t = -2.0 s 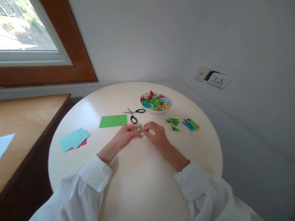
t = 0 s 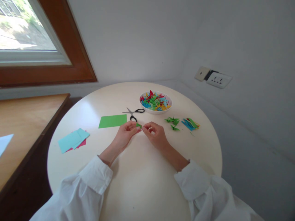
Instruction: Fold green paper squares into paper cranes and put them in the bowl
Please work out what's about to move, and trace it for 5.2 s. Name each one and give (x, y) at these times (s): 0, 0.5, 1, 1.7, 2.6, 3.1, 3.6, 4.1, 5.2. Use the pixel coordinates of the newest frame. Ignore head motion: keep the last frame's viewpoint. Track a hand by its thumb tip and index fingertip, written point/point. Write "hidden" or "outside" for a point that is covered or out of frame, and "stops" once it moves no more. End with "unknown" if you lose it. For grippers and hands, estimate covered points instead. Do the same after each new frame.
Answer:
green paper crane: (139, 126) (139, 127) (139, 126) (138, 127) (138, 126) (136, 126) (134, 124) (133, 123) (142, 125)
left hand: (142, 128)/(139, 127) (141, 129)/(139, 127) (143, 129)/(140, 127) (143, 129)/(140, 128) (142, 129)/(140, 128) (142, 128)/(139, 128) (141, 125)/(138, 128) (138, 124)/(135, 126) (141, 126)/(144, 126)

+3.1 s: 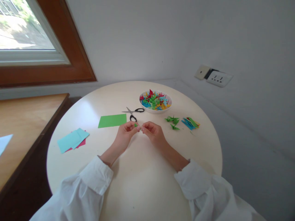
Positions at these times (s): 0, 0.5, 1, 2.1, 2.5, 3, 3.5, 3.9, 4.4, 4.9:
green paper crane: (136, 125) (134, 123) (133, 123) (142, 125) (142, 126) (143, 127) (141, 126) (140, 127) stops
left hand: (142, 127)/(139, 128) (140, 125)/(138, 127) (137, 123)/(134, 126) (141, 126)/(144, 125) (141, 127)/(144, 126) (139, 127)/(141, 127) (139, 126)/(140, 130) (138, 125)/(138, 129) (138, 123)/(136, 129) (137, 122)/(134, 129)

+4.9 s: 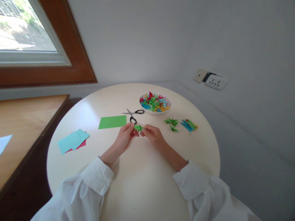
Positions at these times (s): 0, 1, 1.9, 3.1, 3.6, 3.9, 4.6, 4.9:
green paper crane: (138, 128) (139, 131) (140, 130) (139, 130) (144, 130) (152, 127) (162, 127) (162, 127)
left hand: (137, 123)/(134, 131) (140, 125)/(135, 135) (139, 126)/(135, 134) (139, 126)/(135, 134) (143, 130)/(141, 136) (138, 127)/(139, 134) (129, 122)/(132, 129) (127, 121)/(125, 131)
right hand: (142, 130)/(143, 136) (142, 131)/(144, 138) (142, 129)/(145, 136) (139, 133)/(139, 130) (145, 131)/(144, 131) (155, 126)/(153, 128) (165, 125)/(165, 126) (170, 122)/(169, 125)

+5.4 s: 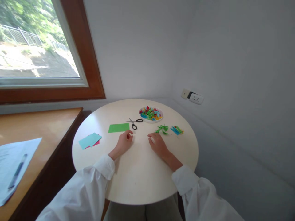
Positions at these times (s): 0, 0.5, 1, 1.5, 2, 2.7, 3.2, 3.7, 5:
green paper crane: (158, 131) (158, 131) (158, 131) (158, 131) (158, 131) (159, 123) hidden hidden hidden
left hand: (132, 136)/(133, 134) (134, 157)/(137, 144) unknown
right hand: (150, 138)/(147, 136) (146, 158)/(143, 144) (146, 157)/(143, 144) (157, 137)/(156, 138) (159, 131)/(159, 133) (159, 122)/(159, 124) (165, 116)/(164, 118) (166, 128)/(166, 129) (166, 123)/(165, 124)

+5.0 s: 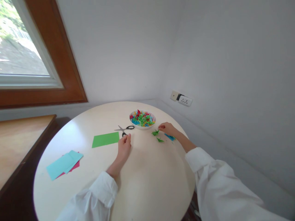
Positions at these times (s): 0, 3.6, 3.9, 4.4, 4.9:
green paper square: (106, 139) (106, 139) (106, 139) (107, 140) (117, 152)
right hand: (159, 129)/(158, 130) (151, 104)/(149, 104) (148, 117)/(146, 117) (141, 147)/(137, 143) (141, 148)/(137, 144)

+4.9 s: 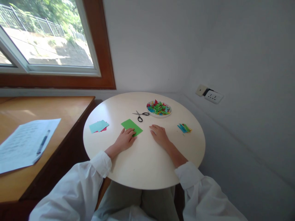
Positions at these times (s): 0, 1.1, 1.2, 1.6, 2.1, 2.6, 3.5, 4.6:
green paper square: (132, 128) (126, 121) (126, 121) (126, 120) (137, 136) (142, 144) (145, 141) (143, 136)
left hand: (136, 137)/(136, 135) (135, 147)/(137, 136) (135, 147)/(137, 136) (138, 131)/(134, 123) (132, 152)/(135, 146) (139, 154)/(140, 143) (138, 148)/(140, 147) (134, 150)/(138, 143)
right hand: (152, 131)/(149, 127) (150, 146)/(149, 135) (150, 146)/(149, 135) (150, 145)/(149, 135) (150, 146)/(147, 137) (147, 153)/(144, 146) (140, 152)/(139, 148) (144, 140)/(144, 143)

